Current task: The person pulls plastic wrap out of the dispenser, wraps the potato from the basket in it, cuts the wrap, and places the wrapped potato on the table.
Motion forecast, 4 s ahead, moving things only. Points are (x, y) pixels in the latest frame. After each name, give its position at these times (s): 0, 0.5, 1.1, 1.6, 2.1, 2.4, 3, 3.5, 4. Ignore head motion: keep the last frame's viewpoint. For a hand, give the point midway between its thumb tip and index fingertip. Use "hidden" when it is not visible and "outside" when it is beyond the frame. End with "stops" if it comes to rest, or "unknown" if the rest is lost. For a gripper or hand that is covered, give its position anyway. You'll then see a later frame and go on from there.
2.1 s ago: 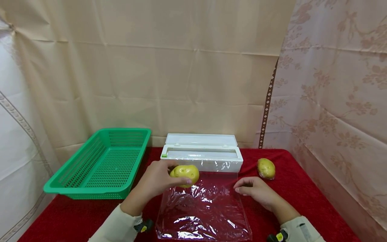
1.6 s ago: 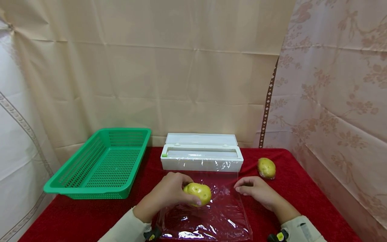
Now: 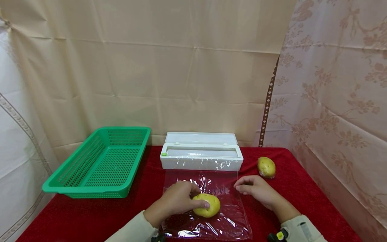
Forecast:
clear plastic wrap sheet: (204, 205) (204, 205) (204, 205) (204, 205) (204, 205) (204, 205) (202, 202) (202, 201) (202, 197)
left hand: (206, 202) (205, 200) (200, 200) (199, 202) (183, 214) (171, 235) (168, 236) (168, 231) (170, 220)
right hand: (236, 186) (236, 186) (236, 187) (236, 187) (231, 205) (232, 234) (236, 237) (238, 233) (238, 222)

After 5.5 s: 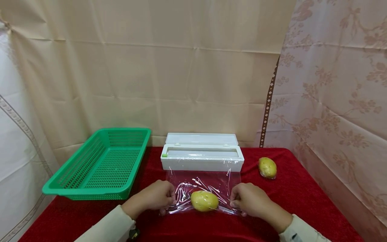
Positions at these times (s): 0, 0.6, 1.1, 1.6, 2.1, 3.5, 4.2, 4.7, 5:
yellow potato: (204, 201) (204, 202) (205, 203) (205, 203) (204, 203) (204, 202) (204, 196) (204, 193) (204, 189)
clear plastic wrap sheet: (203, 194) (203, 194) (204, 195) (203, 195) (204, 192) (204, 192) (204, 189) (204, 186) (203, 183)
left hand: (175, 203) (175, 202) (174, 204) (177, 205) (203, 203) (198, 202) (198, 192) stops
right hand: (232, 205) (234, 204) (234, 206) (232, 207) (212, 212) (215, 205) (213, 198) (213, 197) (212, 193)

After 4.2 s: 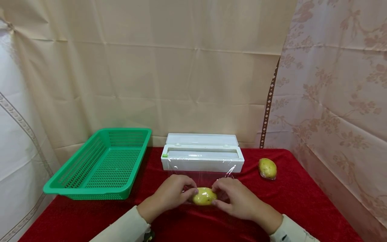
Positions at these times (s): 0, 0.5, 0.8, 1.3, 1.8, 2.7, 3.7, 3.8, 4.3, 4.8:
yellow potato: (204, 196) (205, 193) (204, 189) (204, 186) (204, 183) (203, 180) (204, 177) (204, 178) (203, 180) (198, 181)
clear plastic wrap sheet: (204, 189) (205, 186) (204, 183) (204, 181) (204, 178) (202, 176) (202, 174) (203, 175) (200, 177) (186, 179)
left hand: (199, 192) (198, 195) (198, 193) (199, 188) (199, 186) (198, 179) (198, 178) (198, 178) (194, 174) (173, 156)
right hand: (213, 198) (213, 197) (212, 194) (210, 190) (211, 186) (210, 182) (208, 180) (208, 180) (210, 180) (206, 167)

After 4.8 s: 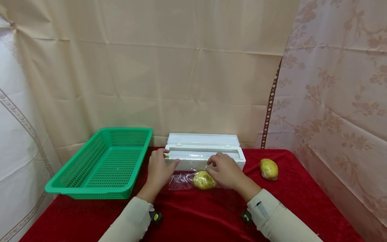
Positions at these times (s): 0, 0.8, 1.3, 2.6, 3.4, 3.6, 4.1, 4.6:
small green cutter slider: (166, 156) (166, 156) (166, 155) (170, 156) (175, 156) (178, 157) (188, 157) (191, 157)
right hand: (207, 167) (179, 157) (166, 154) (171, 155) (175, 156) (178, 157) (188, 157) (192, 157)

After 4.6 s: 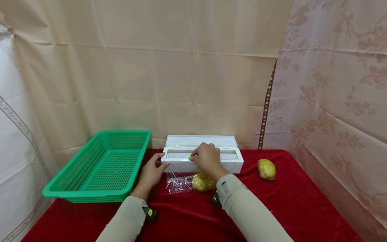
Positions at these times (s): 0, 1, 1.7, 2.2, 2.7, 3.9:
small green cutter slider: (190, 158) (201, 158) (213, 159) (221, 159) (225, 158) (239, 158)
right hand: (191, 158) (202, 158) (214, 159) (223, 158) (227, 159) (240, 159)

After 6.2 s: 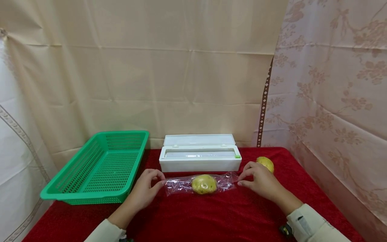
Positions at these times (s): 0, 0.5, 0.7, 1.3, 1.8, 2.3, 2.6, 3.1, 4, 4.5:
yellow potato: (204, 184) (204, 184) (204, 184) (203, 183) (203, 183) (206, 198) (205, 207) (205, 212) stops
clear plastic wrap sheet: (201, 184) (200, 183) (200, 182) (202, 183) (204, 183) (207, 200) (207, 210) (206, 212) stops
left hand: (165, 181) (167, 187) (166, 185) (193, 183) (195, 184) (198, 192) (200, 196) (204, 193) (204, 226) (207, 221)
right hand: (239, 183) (234, 186) (232, 179) (207, 177) (208, 179) (210, 195) (209, 209) (209, 216) (214, 223) (207, 223)

